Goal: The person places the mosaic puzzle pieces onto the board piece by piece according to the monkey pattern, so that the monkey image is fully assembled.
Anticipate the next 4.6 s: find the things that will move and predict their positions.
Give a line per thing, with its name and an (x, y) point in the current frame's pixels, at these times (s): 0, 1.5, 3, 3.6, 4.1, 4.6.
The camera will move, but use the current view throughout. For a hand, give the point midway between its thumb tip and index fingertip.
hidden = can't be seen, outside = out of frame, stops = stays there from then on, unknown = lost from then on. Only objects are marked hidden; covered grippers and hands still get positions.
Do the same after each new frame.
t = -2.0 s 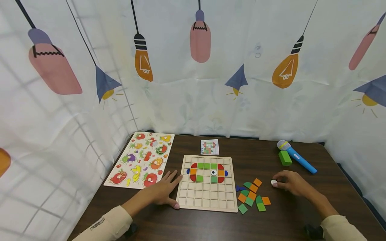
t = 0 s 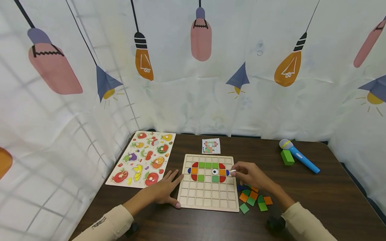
round white eye piece: (233, 173) (214, 175) (202, 171) stops
right hand: (226, 175) (206, 179) (195, 173) (195, 173) (195, 171) (209, 165)

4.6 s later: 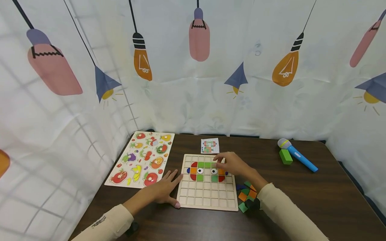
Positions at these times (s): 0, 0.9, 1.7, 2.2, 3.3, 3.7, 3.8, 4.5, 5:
orange square tile: (258, 180) (258, 180) (258, 179) (259, 177) (259, 177) (255, 177) (251, 177) (210, 184) (200, 184)
right hand: (208, 165) (243, 185) (252, 184) (254, 181) (252, 179) (247, 177) (242, 178) (203, 186) (193, 188)

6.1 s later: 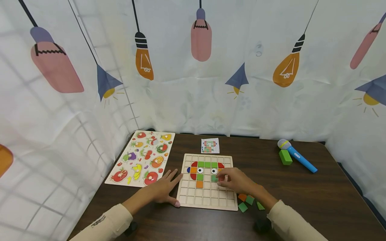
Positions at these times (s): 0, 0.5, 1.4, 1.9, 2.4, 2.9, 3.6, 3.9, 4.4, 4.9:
orange square tile: (266, 199) (266, 199) (266, 199) (268, 199) (256, 189) (239, 186) (213, 186) (209, 185) stops
right hand: (211, 184) (250, 191) (259, 200) (260, 201) (248, 189) (230, 188) (206, 189) (202, 188) stops

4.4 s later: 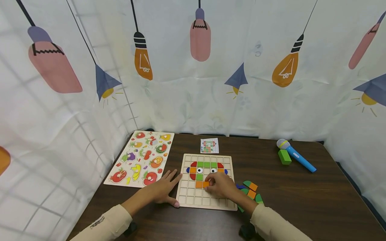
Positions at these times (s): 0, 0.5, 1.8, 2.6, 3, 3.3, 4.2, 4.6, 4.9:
orange square tile: (253, 187) (253, 187) (253, 188) (254, 187) (254, 186) (252, 183) (235, 187) (219, 191) (210, 193)
right hand: (199, 188) (200, 188) (248, 189) (247, 188) (247, 187) (244, 184) (226, 192) (210, 195) (203, 196)

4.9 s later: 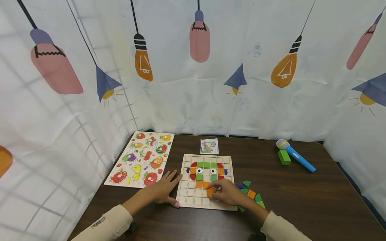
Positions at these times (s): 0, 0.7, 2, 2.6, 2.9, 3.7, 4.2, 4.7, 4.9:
orange square tile: (252, 194) (252, 194) (251, 195) (253, 194) (253, 194) (251, 191) (237, 192) (212, 199) (207, 201)
right hand: (203, 196) (200, 197) (244, 196) (246, 195) (247, 195) (245, 192) (229, 196) (205, 204) (201, 205)

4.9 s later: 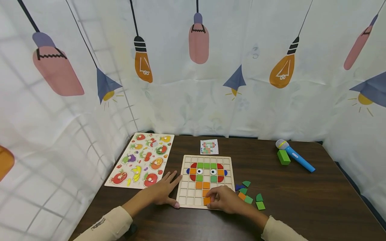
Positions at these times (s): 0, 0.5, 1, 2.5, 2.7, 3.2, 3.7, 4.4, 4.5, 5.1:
green square tile: (249, 199) (249, 199) hidden (248, 199) (249, 199) (248, 199) (241, 196) (206, 193) (203, 193) (198, 193)
right hand: (201, 205) (199, 205) (205, 200) (242, 201) (242, 202) (242, 201) (233, 198) (200, 198) (197, 197) (192, 197)

